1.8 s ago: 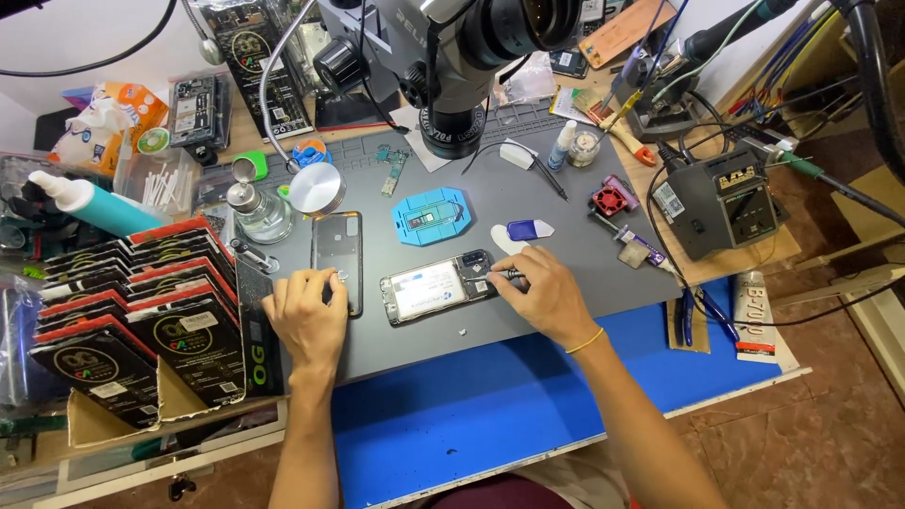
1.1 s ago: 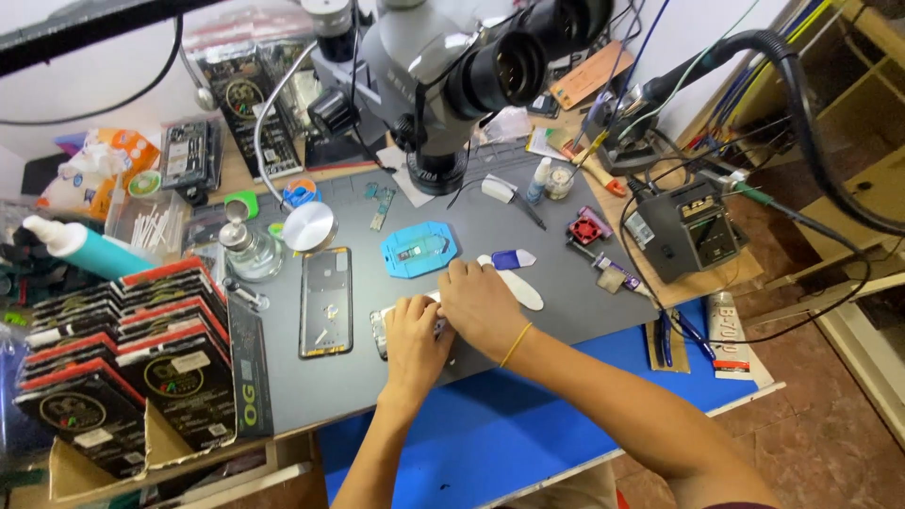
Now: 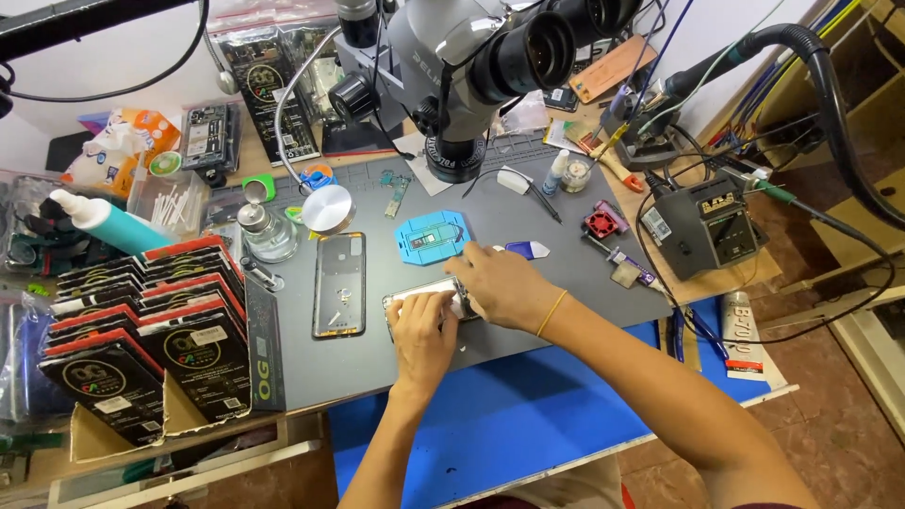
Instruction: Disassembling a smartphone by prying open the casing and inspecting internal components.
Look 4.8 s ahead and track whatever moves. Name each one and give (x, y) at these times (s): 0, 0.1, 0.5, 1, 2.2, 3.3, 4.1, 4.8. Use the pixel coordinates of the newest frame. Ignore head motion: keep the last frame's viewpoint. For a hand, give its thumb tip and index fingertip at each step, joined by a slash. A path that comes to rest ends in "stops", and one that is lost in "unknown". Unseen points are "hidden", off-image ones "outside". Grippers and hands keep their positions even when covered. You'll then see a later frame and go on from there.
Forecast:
gray precision screwdriver: hidden hidden (513, 279) (529, 281) (530, 270) (543, 302) (541, 299) hidden
left hand: (447, 305)/(454, 295) (448, 305)/(453, 295) (457, 305)/(457, 300) (385, 290)/(380, 295) (478, 310)/(460, 270) (474, 319)/(475, 271) stops
right hand: (468, 295)/(464, 275) (469, 286)/(480, 278) (486, 280)/(487, 282) (515, 277)/(513, 275) (517, 267)/(520, 265) (534, 296)/(533, 297) (521, 297)/(529, 297) (498, 296)/(519, 291)

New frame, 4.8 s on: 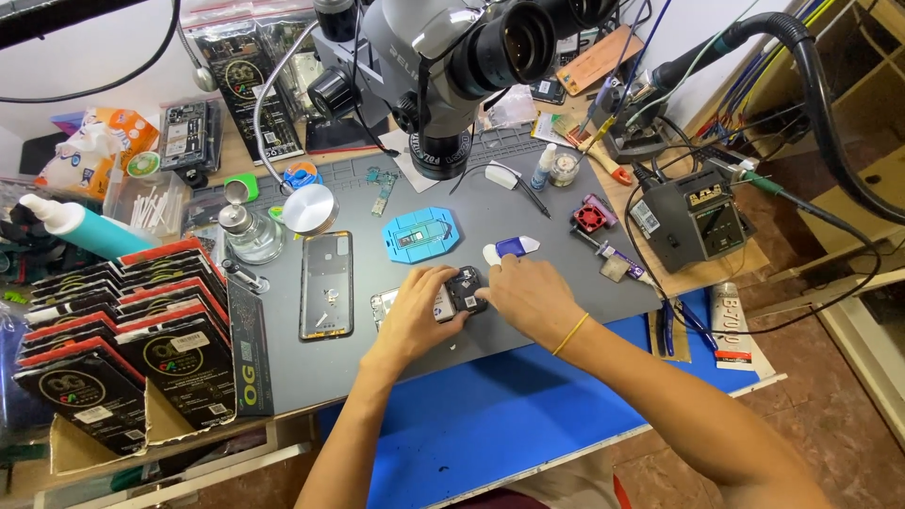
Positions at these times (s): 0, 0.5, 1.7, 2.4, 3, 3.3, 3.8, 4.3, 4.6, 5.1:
opened smartphone with exposed battery: (428, 300) (427, 300) (429, 303) (429, 303) (429, 303) (429, 303) (429, 301) (429, 303) (429, 304) (427, 275)
gray precision screwdriver: hidden hidden (523, 278) (489, 289) (516, 261) (539, 254) stops
black motherboard cover plate: (465, 288) (465, 288) (382, 271) (322, 291) stops
left hand: (462, 319)/(458, 272) (461, 318)/(457, 273) (393, 292)/(369, 268) (380, 305)/(377, 296) (326, 294)/(323, 299) (338, 293)/(335, 294) (425, 333)/(409, 279) (430, 338)/(409, 281) (431, 304)/(415, 291) (417, 275)/(422, 269)
right hand: (486, 293)/(507, 288) (477, 292)/(491, 261) (519, 278)/(509, 271) (476, 290)/(468, 282) (519, 258)/(513, 251) (542, 256)/(540, 246) (543, 259)/(541, 247) stops

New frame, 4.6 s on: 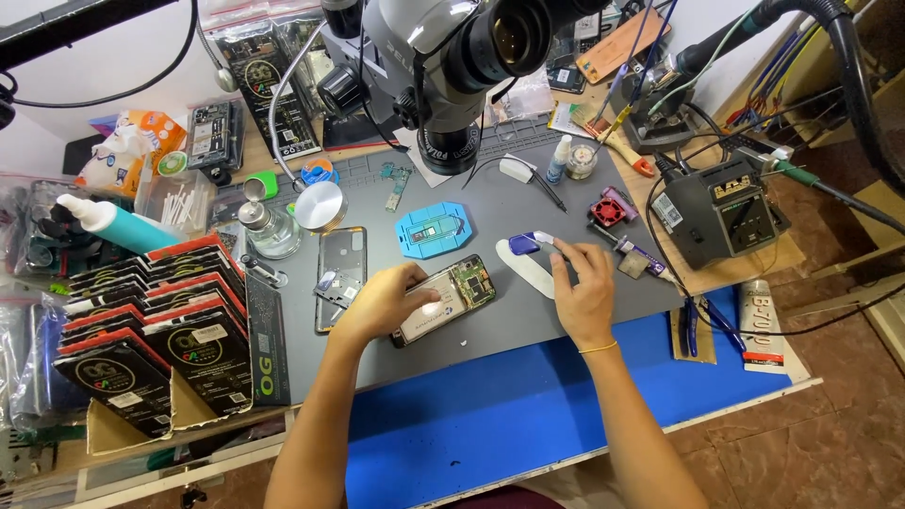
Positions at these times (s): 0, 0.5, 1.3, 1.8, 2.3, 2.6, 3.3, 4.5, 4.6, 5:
opened smartphone with exposed battery: (440, 300) (437, 271) (436, 280) (440, 279) (442, 280) (444, 280) (451, 281) (446, 274) stops
left hand: (441, 300)/(426, 287) (427, 271)/(433, 265) (439, 284)/(432, 272) (429, 277)/(432, 273) (418, 279)/(433, 276) (422, 283)/(440, 275) (432, 288)/(444, 279) (465, 303)/(441, 255) stops
right hand: (556, 255)/(555, 242) (557, 261)/(558, 247) (469, 266)/(458, 264) (448, 235)/(439, 266) (455, 234)/(447, 263) (460, 227)/(452, 260) (457, 223)/(449, 256) (449, 270)/(456, 269) stops

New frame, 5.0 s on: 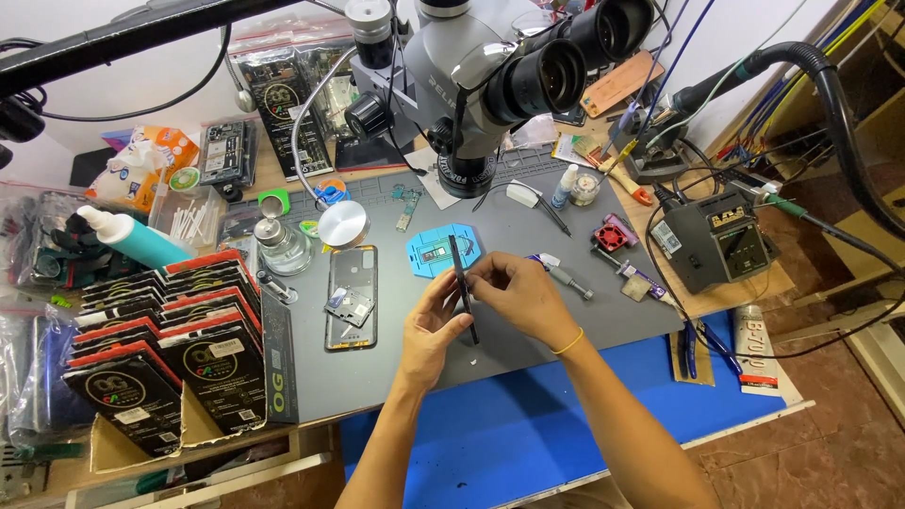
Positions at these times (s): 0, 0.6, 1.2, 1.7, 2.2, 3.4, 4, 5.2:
opened smartphone with exposed battery: (464, 290) (463, 292) (466, 296) (466, 299) (459, 295) (448, 302) (441, 302) (424, 311)
gray precision screwdriver: (568, 279) (568, 279) (568, 279) (568, 279) (568, 279) (587, 250) (590, 290) (590, 290)
small blue pry tool with pale tip: (543, 260) (543, 260) (543, 260) (543, 260) (543, 260) (543, 260) (545, 265) (503, 322)
left hand: (478, 317)/(456, 270) (465, 309)/(452, 273) (460, 308)/(456, 277) (457, 302)/(460, 276) (436, 294)/(461, 278) (423, 299)/(457, 279) (426, 302)/(452, 279) (416, 307)/(441, 296)
right hand: (472, 285)/(474, 285) (465, 283)/(460, 271) (464, 286)/(469, 272) (469, 278)/(470, 267) (498, 268)/(494, 262) (588, 259)/(595, 243) (530, 273)/(544, 272) (487, 325)/(497, 312)

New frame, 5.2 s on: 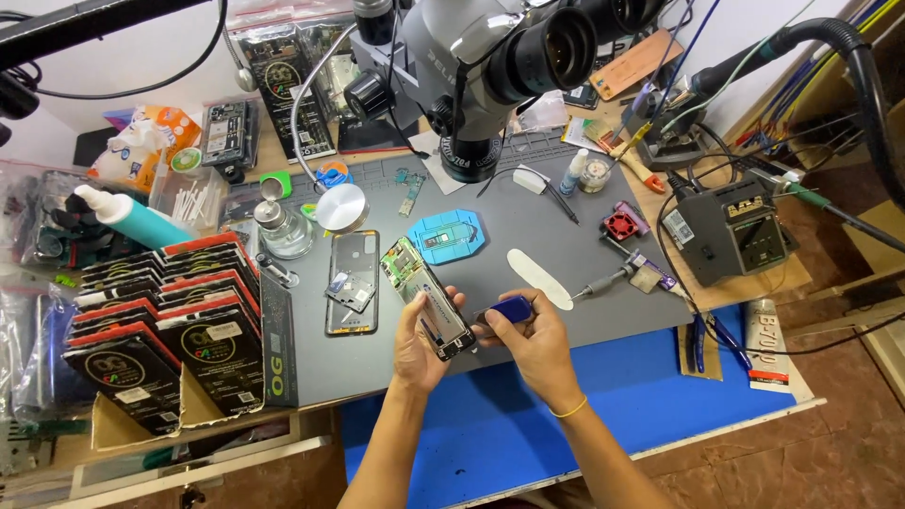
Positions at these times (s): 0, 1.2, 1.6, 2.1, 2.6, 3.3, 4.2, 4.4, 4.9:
opened smartphone with exposed battery: (427, 298) (421, 297) (421, 293) (426, 294) (428, 294) (429, 292) (427, 291) (427, 288) (457, 309)
small blue pry tool with pale tip: (506, 311) (517, 287) stops
left hand: (419, 294)/(444, 283) (422, 292)/(437, 288) (426, 291)/(435, 283) (424, 289)/(434, 283) (427, 290)/(433, 282) (437, 288)/(442, 281) (430, 286)/(436, 276) (427, 290)/(435, 274) (411, 315)/(374, 281)
right hand: (491, 314)/(501, 301) (461, 326)/(458, 317) (470, 322)/(467, 314) (480, 312)/(466, 306) (484, 311)/(466, 306) (477, 306)/(478, 307) (482, 308)/(480, 293) (470, 328)/(469, 309) (511, 301)/(500, 291)

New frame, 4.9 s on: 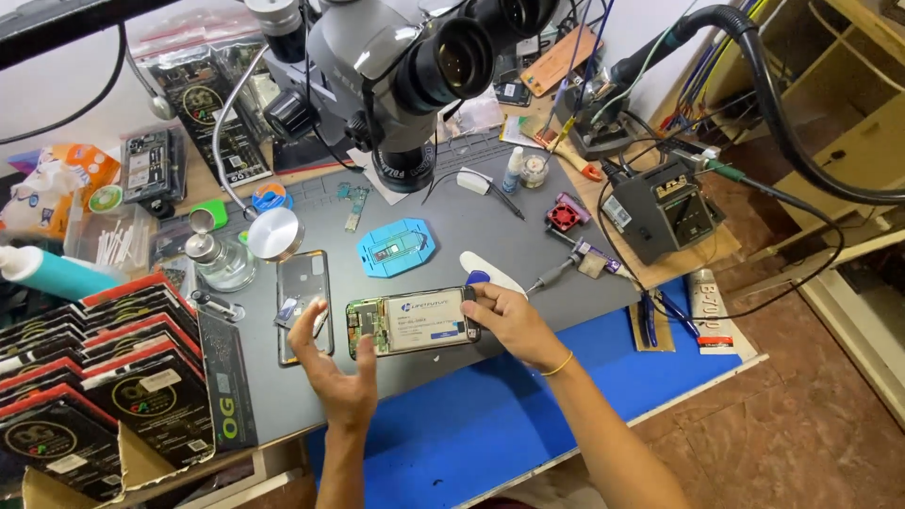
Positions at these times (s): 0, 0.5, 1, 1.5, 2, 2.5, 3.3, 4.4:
gray precision screwdriver: (553, 274) (553, 274) (555, 275) (476, 286) (470, 284) (457, 288) hidden hidden
left hand: (361, 335)/(317, 306) (427, 354)/(411, 299) stops
right hand: (464, 306)/(453, 297) (515, 275)/(498, 265) (543, 281)/(546, 269) (463, 290)/(465, 282) (458, 292)/(459, 280) (452, 292)/(455, 280) (437, 287)/(459, 288) (442, 284)/(458, 280)

